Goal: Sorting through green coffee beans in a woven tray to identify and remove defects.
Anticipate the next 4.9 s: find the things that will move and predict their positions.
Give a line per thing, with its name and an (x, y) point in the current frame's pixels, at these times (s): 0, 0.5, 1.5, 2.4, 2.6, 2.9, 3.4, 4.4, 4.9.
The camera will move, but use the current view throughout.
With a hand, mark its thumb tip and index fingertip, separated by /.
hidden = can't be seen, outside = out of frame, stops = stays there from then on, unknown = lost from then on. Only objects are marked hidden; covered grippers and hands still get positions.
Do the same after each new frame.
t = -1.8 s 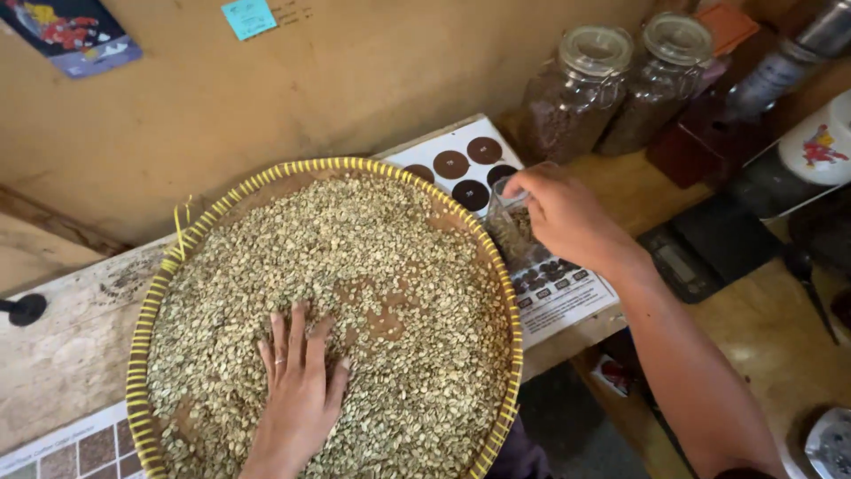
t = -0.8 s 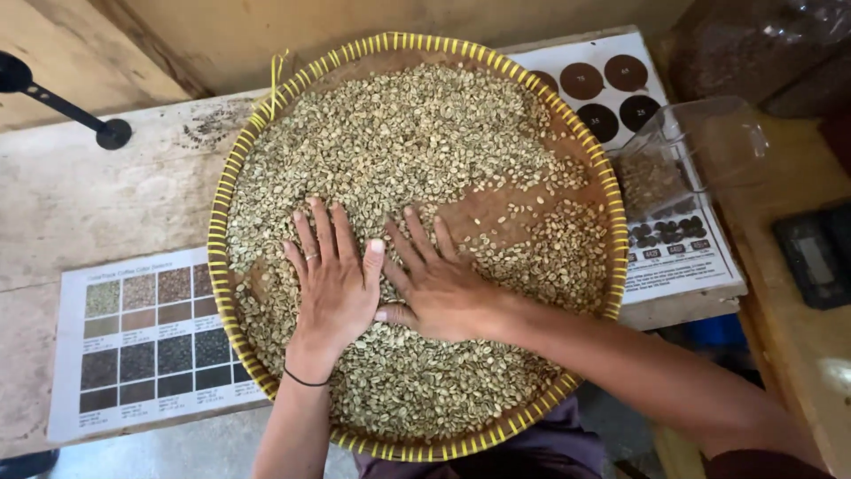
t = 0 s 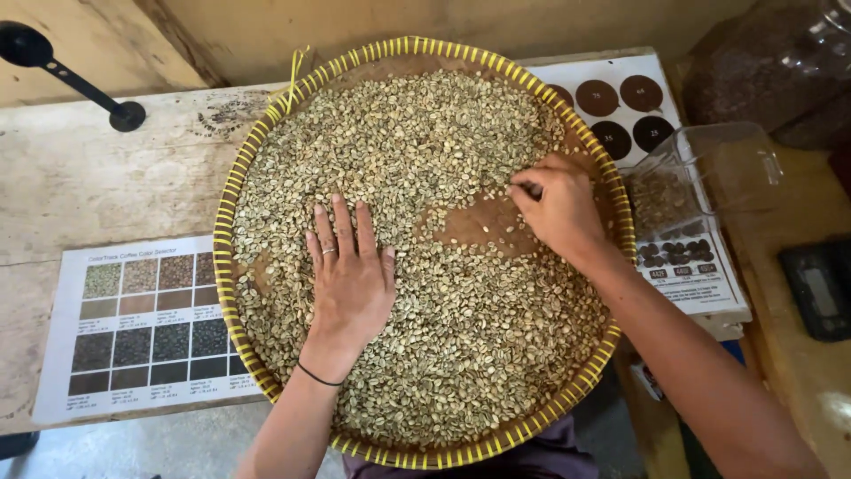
left hand: (388, 247)/(362, 205) (453, 247)/(407, 199) (356, 268)/(358, 260) (351, 275)/(355, 275) (351, 277)/(351, 269) (350, 281)/(347, 256) (353, 233)/(345, 231) (412, 243)/(416, 241) (414, 251)/(412, 246)
right hand: (512, 195)/(514, 183) (505, 189)/(508, 179) (421, 251)/(412, 245) (402, 213)/(403, 211) (393, 217)/(393, 210) (370, 217)/(360, 211) (367, 251)/(365, 243) (452, 201)/(449, 208) (446, 231)/(438, 231)

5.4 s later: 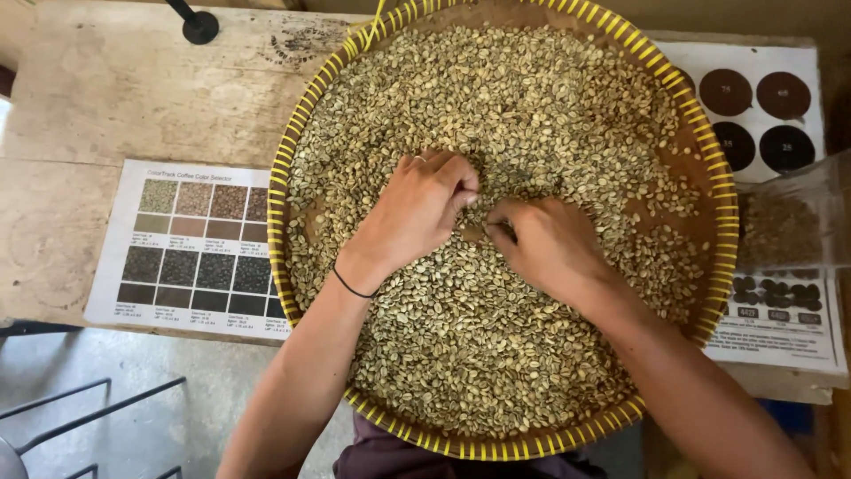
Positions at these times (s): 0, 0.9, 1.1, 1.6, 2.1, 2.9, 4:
left hand: (475, 198)/(472, 198) (469, 233)/(472, 231) (467, 202)/(465, 201) (469, 203)/(475, 198) (480, 196)/(486, 195) (481, 194)/(482, 189) (489, 182)/(488, 176)
right hand: (499, 227)/(494, 225) (512, 220)/(505, 215) (498, 232)/(493, 230) (483, 241)/(480, 233) (518, 202)/(504, 192) (479, 239)/(474, 233) (509, 211)/(500, 201)

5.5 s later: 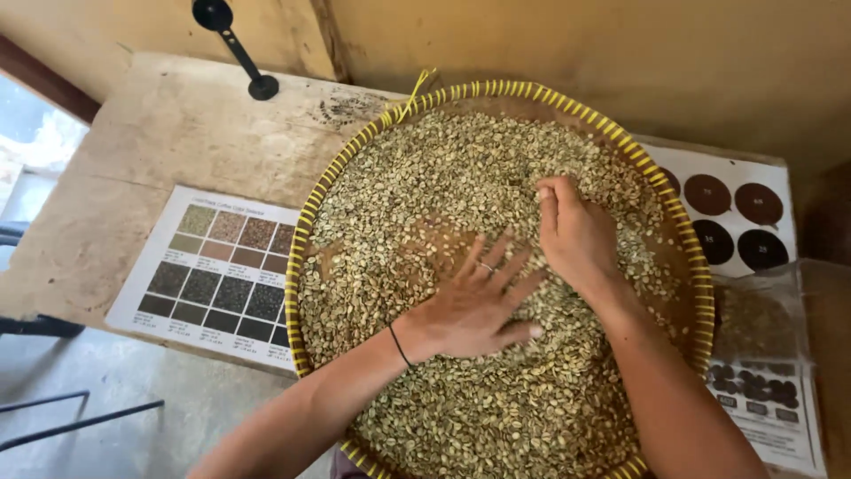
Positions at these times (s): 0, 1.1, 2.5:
left hand: (544, 335)/(546, 274) (426, 208)/(417, 160) (460, 213)/(476, 206)
right hand: (549, 190)/(541, 186) (511, 266)/(508, 256) (546, 232)/(545, 231)

